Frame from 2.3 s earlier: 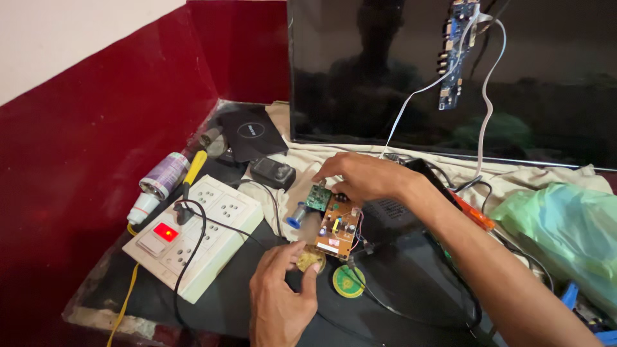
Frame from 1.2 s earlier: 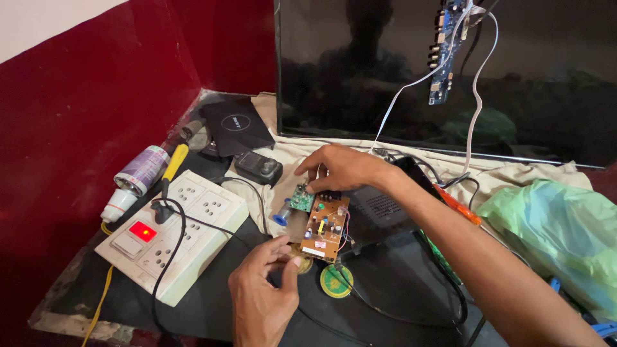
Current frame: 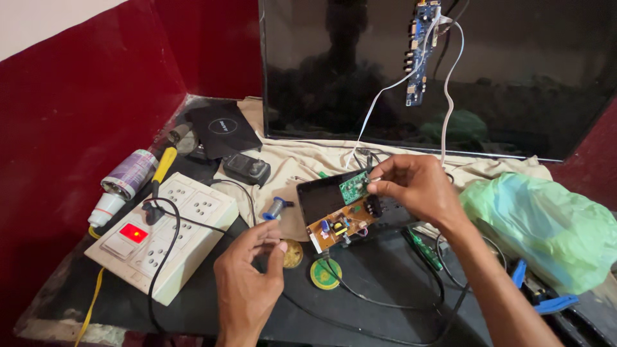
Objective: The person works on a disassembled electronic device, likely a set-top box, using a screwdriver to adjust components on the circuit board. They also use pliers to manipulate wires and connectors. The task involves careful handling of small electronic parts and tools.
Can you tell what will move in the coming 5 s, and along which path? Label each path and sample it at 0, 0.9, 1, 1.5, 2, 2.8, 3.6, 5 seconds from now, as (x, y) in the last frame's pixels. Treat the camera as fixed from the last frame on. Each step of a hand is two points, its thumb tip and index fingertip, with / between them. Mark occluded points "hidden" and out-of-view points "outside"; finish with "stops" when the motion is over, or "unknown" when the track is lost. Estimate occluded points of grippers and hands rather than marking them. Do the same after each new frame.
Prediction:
brown and green circuit board: (347, 217) (338, 190) (343, 195) (357, 192) (378, 208) (379, 212) (377, 208) (371, 211)
black plastic set-top box casing: (353, 206) (353, 206) (353, 206) (370, 209) (371, 208) (373, 201) stops
left hand: (282, 243)/(273, 221) (288, 240)/(280, 217) (292, 235)/(285, 211) (301, 201)/(305, 170) (317, 199)/(323, 171) (327, 201)/(330, 170) (356, 230)/(344, 167) (335, 205)/(338, 192)
right hand: (372, 187)/(373, 179) (371, 173)/(369, 161) (380, 185)/(380, 174) (400, 199)/(404, 187) (407, 223)/(411, 211) (420, 229)/(421, 221) (416, 228)/(415, 221) (398, 218)/(398, 203)

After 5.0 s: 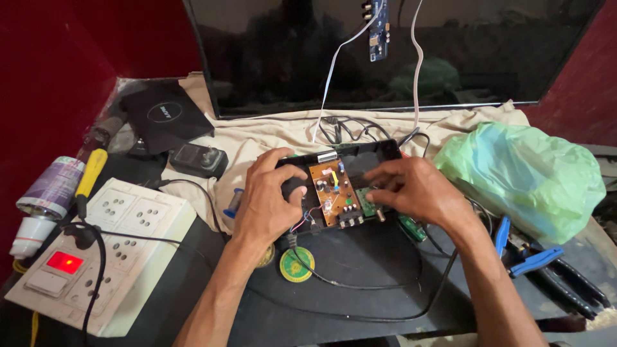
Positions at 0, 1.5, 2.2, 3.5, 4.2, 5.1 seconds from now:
left hand: (301, 193)/(302, 179) (305, 193)/(312, 169) (302, 195)/(313, 170) (312, 166)/(306, 152) (312, 176)/(303, 160) (293, 173)/(309, 156)
right hand: (371, 198)/(371, 180) (377, 186)/(365, 177) (378, 185)/(365, 177) (347, 192)/(343, 161) (347, 194)/(342, 166) (351, 197)/(347, 170)

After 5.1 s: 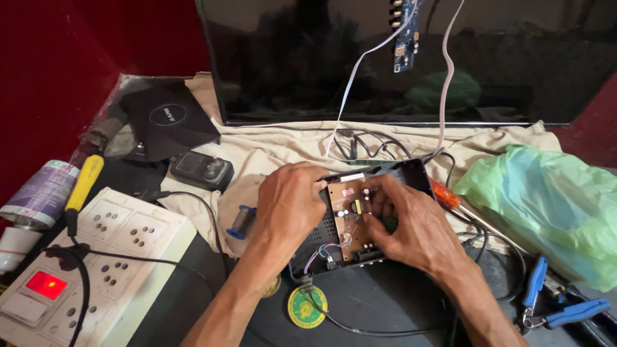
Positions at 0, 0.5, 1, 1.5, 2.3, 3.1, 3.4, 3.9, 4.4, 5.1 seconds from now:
left hand: (308, 189)/(326, 172) (314, 184)/(326, 174) (312, 188)/(326, 172) (319, 187)/(324, 175) (329, 189)/(322, 182) (332, 188)/(327, 177) (327, 184)/(324, 176) (325, 180)/(322, 171) (324, 183)/(323, 175) (326, 189)/(322, 175)
right hand: (371, 220)/(367, 189) (371, 221)/(366, 190) (369, 222)/(368, 190) (378, 230)/(383, 202) (377, 228)/(378, 196) (377, 230)/(378, 195) (377, 221)/(375, 183) (370, 218)/(366, 184) stops

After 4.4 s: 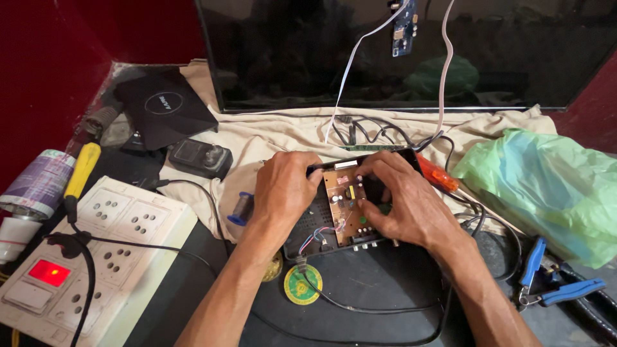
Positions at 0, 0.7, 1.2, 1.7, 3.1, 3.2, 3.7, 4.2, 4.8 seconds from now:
brown and green circuit board: (350, 203) (352, 205) (351, 206) (354, 205) (354, 207) (354, 209) (353, 207) (362, 210) (365, 222)
black plastic set-top box casing: (352, 204) (353, 204) (353, 204) (353, 203) (356, 205) (355, 205) (355, 204) (363, 206) (367, 218)
left hand: (320, 170)/(319, 163) (322, 177)/(319, 163) (313, 182)/(320, 163) (320, 177)/(320, 163) (337, 184)/(314, 158) (334, 189)/(312, 162) (332, 188)/(316, 171) (248, 129)/(246, 103) (259, 171)/(266, 145)
right hand: (366, 206)/(363, 175) (367, 207)/(362, 175) (363, 205)/(361, 170) (367, 203)/(369, 173) (408, 169)/(410, 138) (408, 168)/(412, 135) (408, 166)/(412, 136) (415, 173)/(413, 151) (420, 182)/(418, 157)

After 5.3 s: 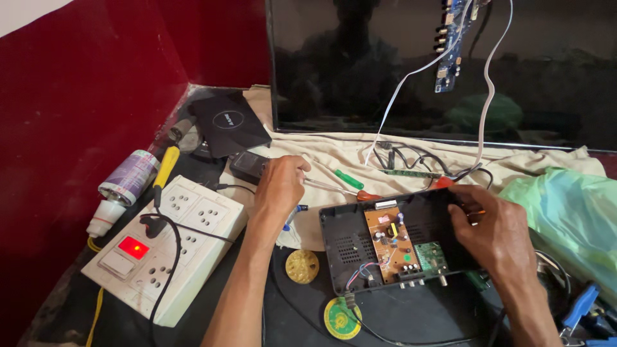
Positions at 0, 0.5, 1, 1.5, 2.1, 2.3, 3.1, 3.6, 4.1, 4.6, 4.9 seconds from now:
small orange-handled screwdriver: (353, 193) (353, 193) (353, 197) (354, 150) (498, 172) (484, 193) (400, 183) (395, 191) stops
large red-orange screwdriver: (472, 207) (472, 207) (472, 207) (472, 207) (472, 207) (472, 207) (471, 202) (470, 200) (582, 120) (558, 148) (556, 149)
left hand: (299, 175)/(306, 167) (304, 171)/(308, 169) (340, 194)/(337, 190) (352, 217)/(349, 208) (360, 188)/(365, 182) (362, 188)/(364, 185) (350, 171)/(354, 166) (369, 188)/(374, 182) (376, 199)/(381, 192) (381, 206)/(387, 196) (383, 211)/(391, 197)
right hand: (453, 209)/(455, 188) (419, 192)/(411, 181) (366, 202)/(361, 194) (355, 158)/(360, 146) (524, 184)/(526, 167) (511, 210)/(511, 187) (412, 184)/(400, 177) (463, 202)/(466, 186) (592, 108)/(609, 85) (575, 124)/(598, 111) (570, 122)/(592, 105)

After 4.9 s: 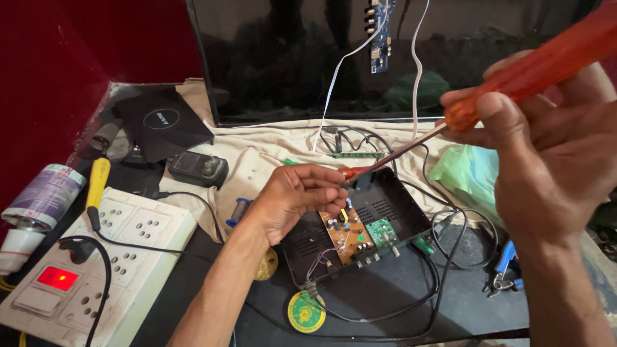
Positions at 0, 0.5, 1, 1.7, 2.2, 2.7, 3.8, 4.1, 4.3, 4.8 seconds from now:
large red-orange screwdriver: (469, 112) (460, 118) (457, 116) (449, 131) (403, 177) (396, 179) (381, 182) (380, 186) (379, 176) (378, 174)
tiny metal screw: (344, 185) (342, 186) (346, 188) (352, 211) (349, 245) stops
left hand: (334, 194)/(341, 180) (335, 194)/(343, 178) (337, 199)/(346, 178) (335, 200)/(346, 177) (327, 185)/(332, 168) (327, 185)/(333, 171) (311, 188)/(311, 172) (320, 190)/(317, 186) stops
right hand: (482, 89)/(499, 72) (474, 97)/(498, 76) (473, 94)/(499, 63) (453, 112)/(480, 80) (407, 166)/(474, 91) (402, 170)/(463, 99) (383, 183)/(420, 85) (371, 188)/(401, 87) (369, 186)/(401, 87) (369, 182)/(400, 87)

